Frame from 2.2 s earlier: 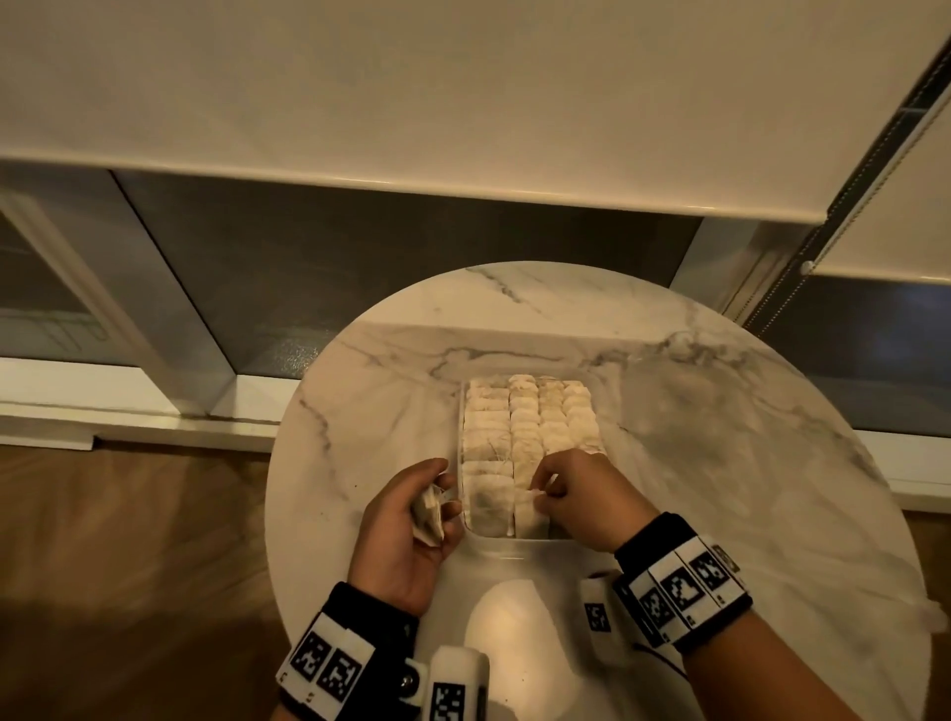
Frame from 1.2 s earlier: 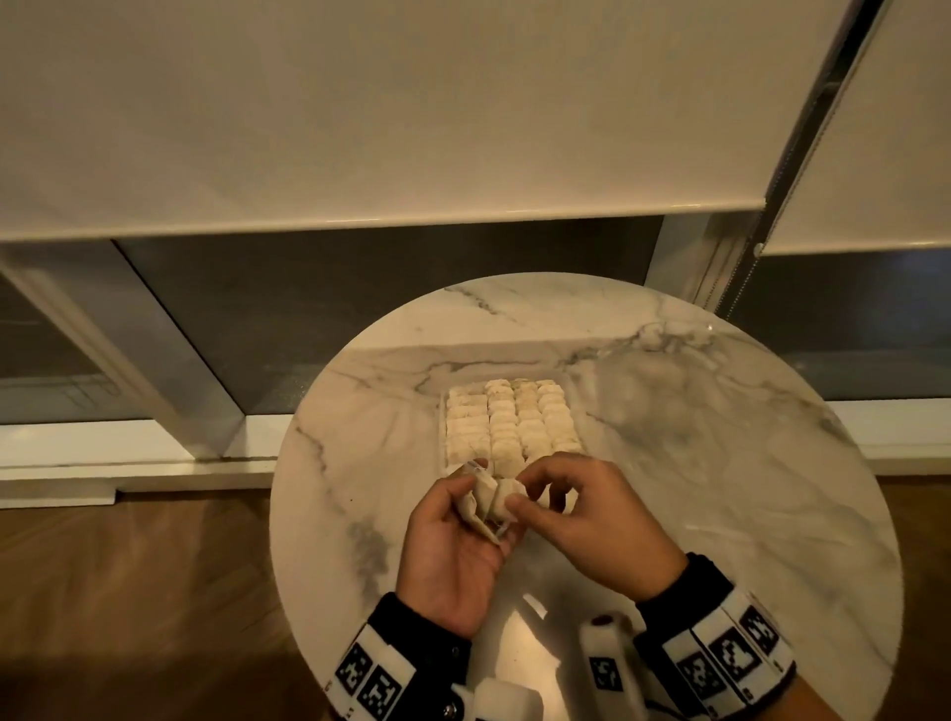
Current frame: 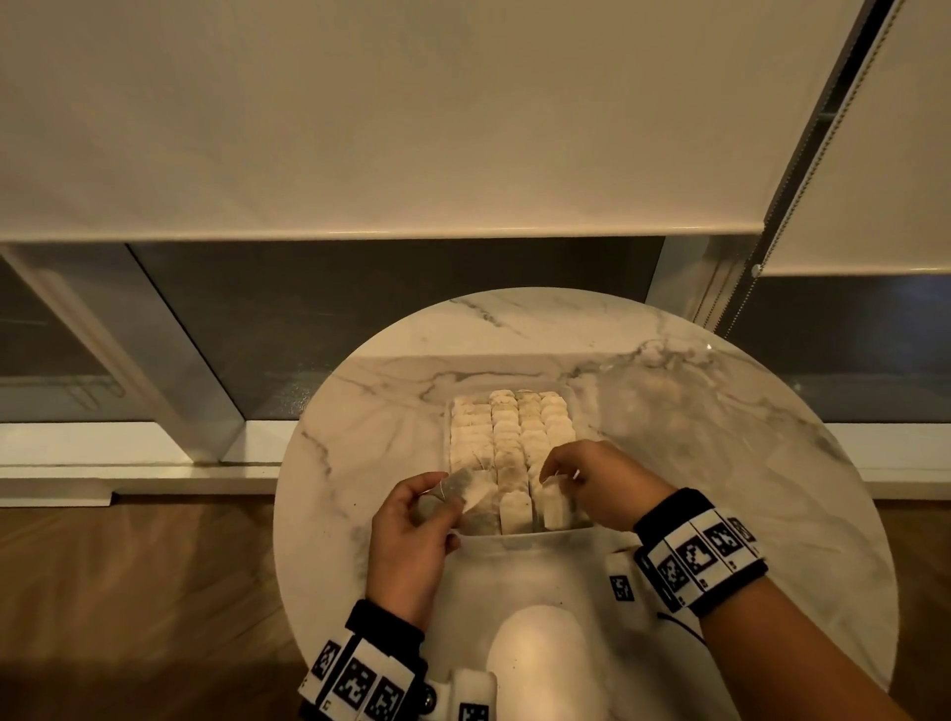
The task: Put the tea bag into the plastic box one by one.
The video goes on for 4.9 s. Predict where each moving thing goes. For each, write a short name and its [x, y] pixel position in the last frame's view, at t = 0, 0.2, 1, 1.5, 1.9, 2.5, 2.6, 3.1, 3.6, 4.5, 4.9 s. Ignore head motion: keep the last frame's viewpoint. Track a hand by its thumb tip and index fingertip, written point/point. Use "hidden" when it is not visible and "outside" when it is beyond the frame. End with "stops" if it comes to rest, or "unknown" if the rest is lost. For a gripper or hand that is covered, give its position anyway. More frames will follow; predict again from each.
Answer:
small bunch of tea bags: [462, 492] [459, 495] [462, 494] [469, 499] [469, 502] [471, 502] [467, 501] [466, 501] [470, 500] [518, 508] [515, 511]
white tea bag: hidden hidden hidden [508, 493] [513, 502] [525, 504] [553, 489] [571, 493] [581, 462] [572, 497] [571, 502]
left hand: [458, 499]/[450, 475] [455, 498]/[453, 478] [460, 495]/[456, 469] [500, 503]/[489, 471] [498, 503]/[485, 473] [504, 505]/[493, 479] [496, 500]/[489, 480] [492, 499]/[485, 478] [485, 493]/[483, 477] [520, 507]/[530, 488] [517, 507]/[525, 495]
right hand: [567, 478]/[540, 481] [558, 488]/[533, 489] [553, 507]/[530, 506] [503, 496]/[501, 467] [521, 511]/[521, 500] [534, 489]/[535, 493] [551, 476]/[552, 478] [572, 474]/[577, 473] [588, 452]/[593, 451] [589, 482]/[558, 479] [585, 480]/[554, 474]

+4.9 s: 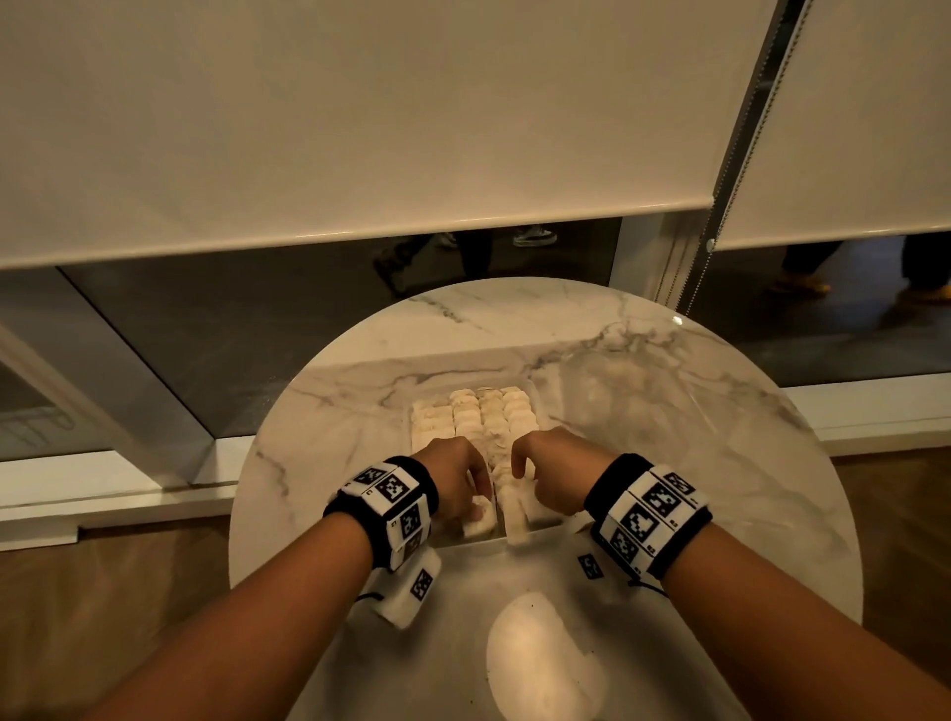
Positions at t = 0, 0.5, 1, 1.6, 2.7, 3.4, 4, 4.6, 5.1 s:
left hand: [480, 512]/[488, 498] [469, 496]/[477, 468] [514, 522]/[487, 535] [522, 520]/[502, 548] [536, 528]/[519, 539] [532, 528]/[517, 537] [541, 530]/[528, 537] [544, 533]/[524, 549] [546, 538]/[533, 539]
right hand: [547, 477]/[517, 473] [553, 468]/[523, 457] [532, 541]/[539, 548] [530, 534]/[528, 530] [531, 531]/[522, 517] [572, 559]/[570, 550] [548, 522]/[545, 515] [550, 533]/[549, 536] [551, 531]/[550, 523]

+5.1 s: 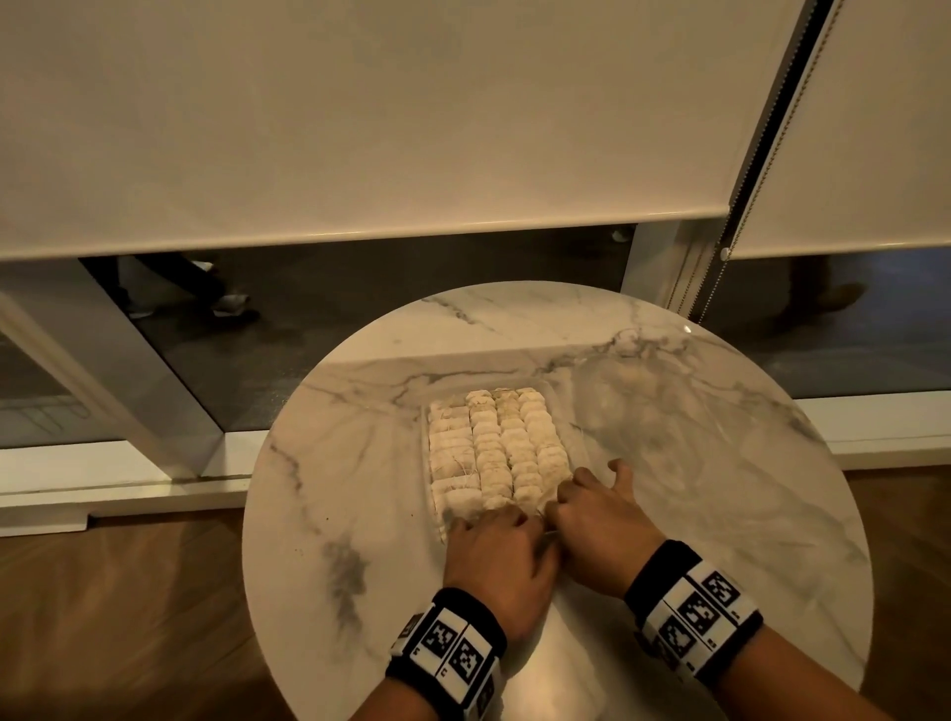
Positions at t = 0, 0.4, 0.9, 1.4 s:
left hand: [557, 539]/[543, 541] [550, 542]/[540, 542] [660, 552]/[650, 547] [712, 535]/[689, 524]
right hand: [562, 533]/[560, 525] [563, 527]/[560, 523] [725, 590]/[706, 595] [729, 545]/[699, 510]

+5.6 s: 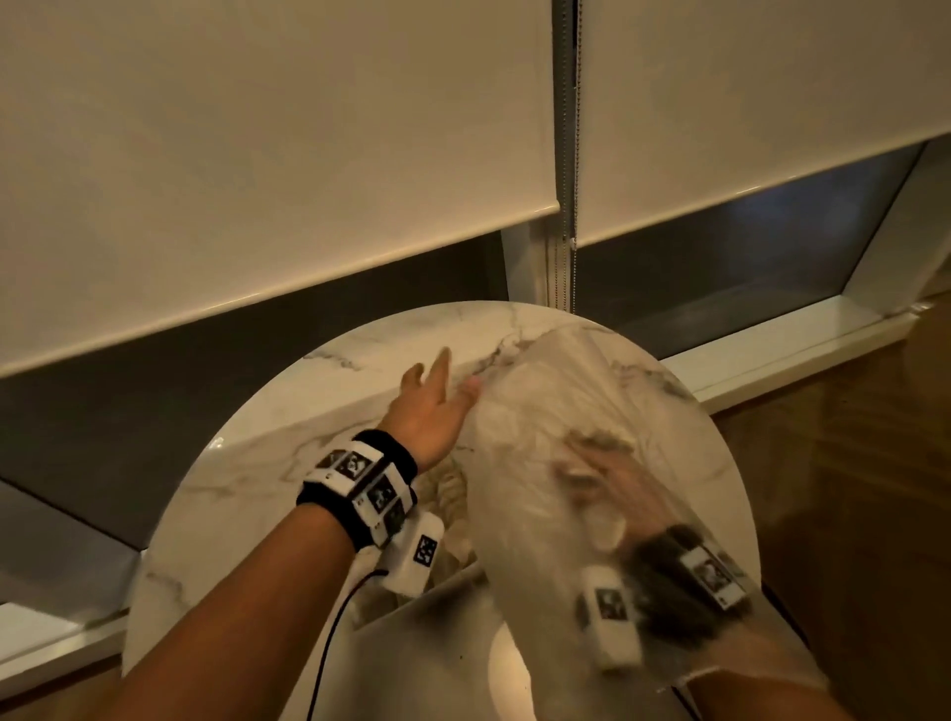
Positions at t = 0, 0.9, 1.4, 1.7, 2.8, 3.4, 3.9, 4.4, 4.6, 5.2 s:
clear plastic bag: [580, 483] [564, 445] [570, 450] [591, 462] stops
large bunch of tea bags: [597, 483] [629, 532] [753, 459] [622, 481] [449, 505] [542, 496] [531, 496] [527, 510] [535, 504] [517, 490]
white tea bag: hidden hidden hidden hidden [428, 559] [330, 586] [383, 549] [372, 578] [375, 580] [404, 569]
left hand: [482, 374]/[453, 346] [548, 414]/[507, 388] [587, 480]/[559, 452] [546, 425]/[548, 429] [429, 567]/[436, 552] [318, 577]/[323, 572] [378, 527]/[381, 527] [362, 558]/[368, 556] [368, 560]/[373, 559] [395, 543]/[402, 545]
right hand: [558, 450]/[555, 438] [590, 499]/[588, 505] [893, 221]/[865, 241] [591, 460]/[596, 462] [423, 476]/[421, 489] [525, 488]/[531, 478] [513, 492]/[518, 482] [508, 510]/[511, 500] [511, 497]/[516, 490] [513, 445]/[503, 474]

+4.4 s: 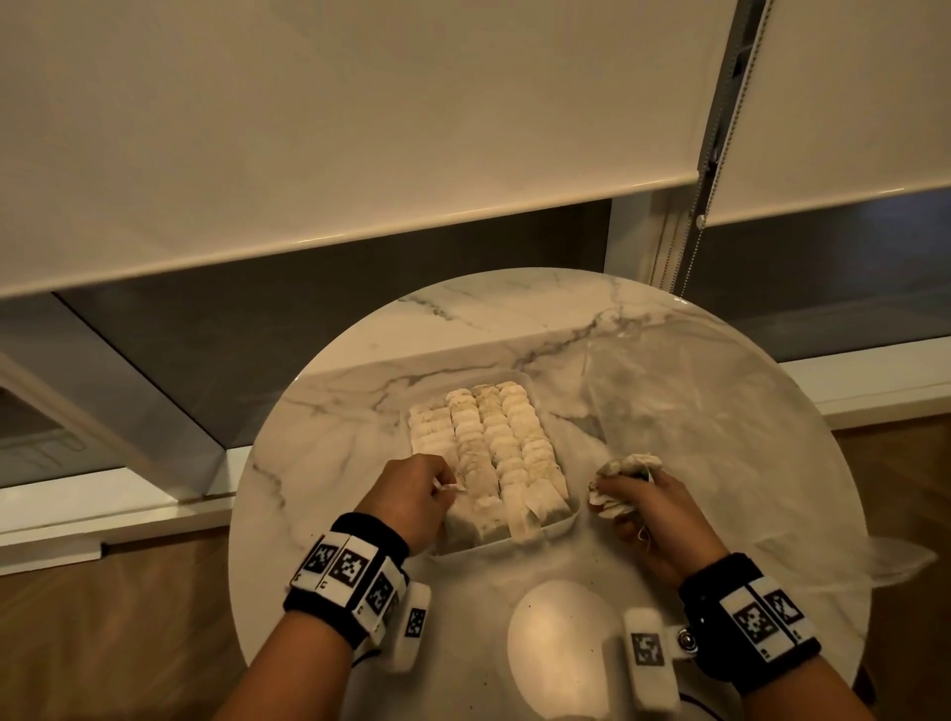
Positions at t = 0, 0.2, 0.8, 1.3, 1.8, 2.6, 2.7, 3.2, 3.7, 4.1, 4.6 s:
large bunch of tea bags: [620, 485] [629, 480] [629, 460] [565, 504] [530, 541] [567, 466] [571, 464] [580, 459] [587, 482] stops
white tea bag: [459, 513] [463, 516] [488, 512] hidden hidden hidden hidden hidden [485, 518] stops
white tea bag: hidden hidden hidden hidden hidden hidden hidden [591, 498] [466, 463] [438, 501] [447, 516]
left hand: [449, 493]/[456, 493] [455, 496]/[461, 496] [481, 487]/[485, 491] [533, 454]/[527, 431] [538, 475]/[537, 477] [609, 515]/[579, 505] [608, 509]/[578, 504] [582, 495]/[582, 504] [439, 449]/[438, 453] [417, 473]/[418, 476] [430, 505]/[438, 488]
right hand: [599, 480]/[603, 471] [604, 468]/[611, 462] [636, 414]/[613, 441] [556, 460]/[531, 476] [500, 535]/[490, 527] [586, 434]/[528, 450] [599, 432]/[536, 443] [582, 444]/[556, 458] [576, 444]/[563, 456] stops

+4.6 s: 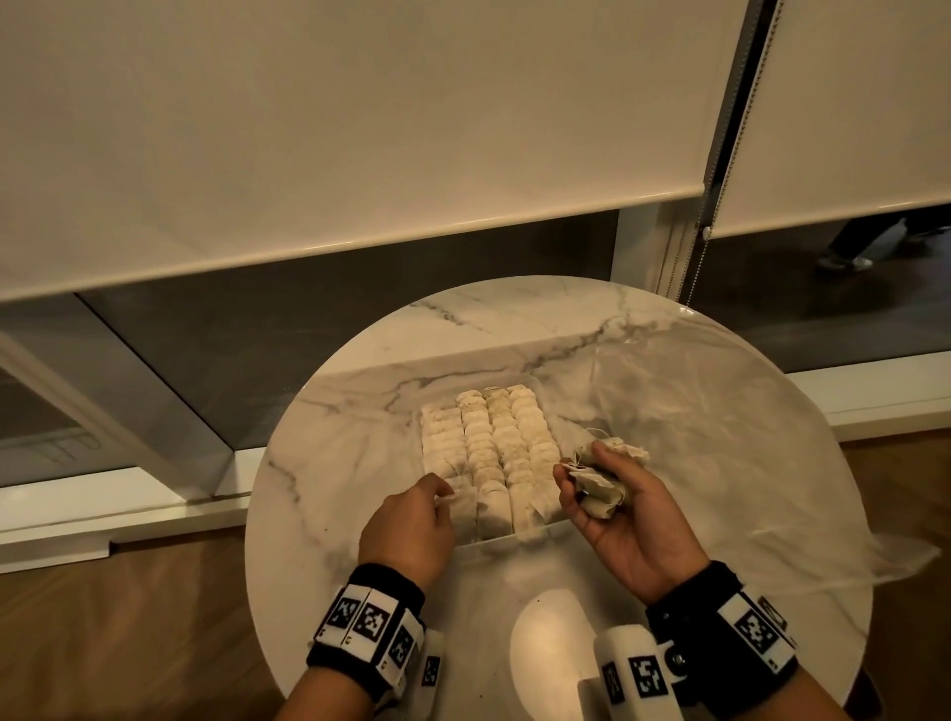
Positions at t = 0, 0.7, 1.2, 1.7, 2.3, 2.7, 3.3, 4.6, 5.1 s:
large bunch of tea bags: [599, 482] [603, 483] [602, 484] [602, 484] [601, 484] [601, 484] [594, 483] [581, 498] [639, 470]
white tea bag: [459, 511] [456, 509] [476, 511] [495, 512] [461, 521] [466, 522] hidden [465, 519] hidden
white tea bag: hidden hidden hidden hidden hidden hidden hidden [480, 463] [489, 503]
left hand: [443, 500]/[450, 485] [490, 515]/[475, 553] [492, 498]/[497, 473] [491, 479]/[491, 478] [453, 498]/[459, 500] [460, 497]/[467, 500] [484, 482]/[486, 481] [469, 454]/[474, 435] [486, 482]/[493, 478]
right hand: [590, 443]/[577, 453] [595, 446]/[583, 453] [595, 447]/[579, 456] [595, 447]/[580, 455] [591, 449]/[575, 454] [591, 451]/[572, 456] [598, 445]/[564, 454] [578, 458]/[554, 471] [642, 433]/[618, 445]

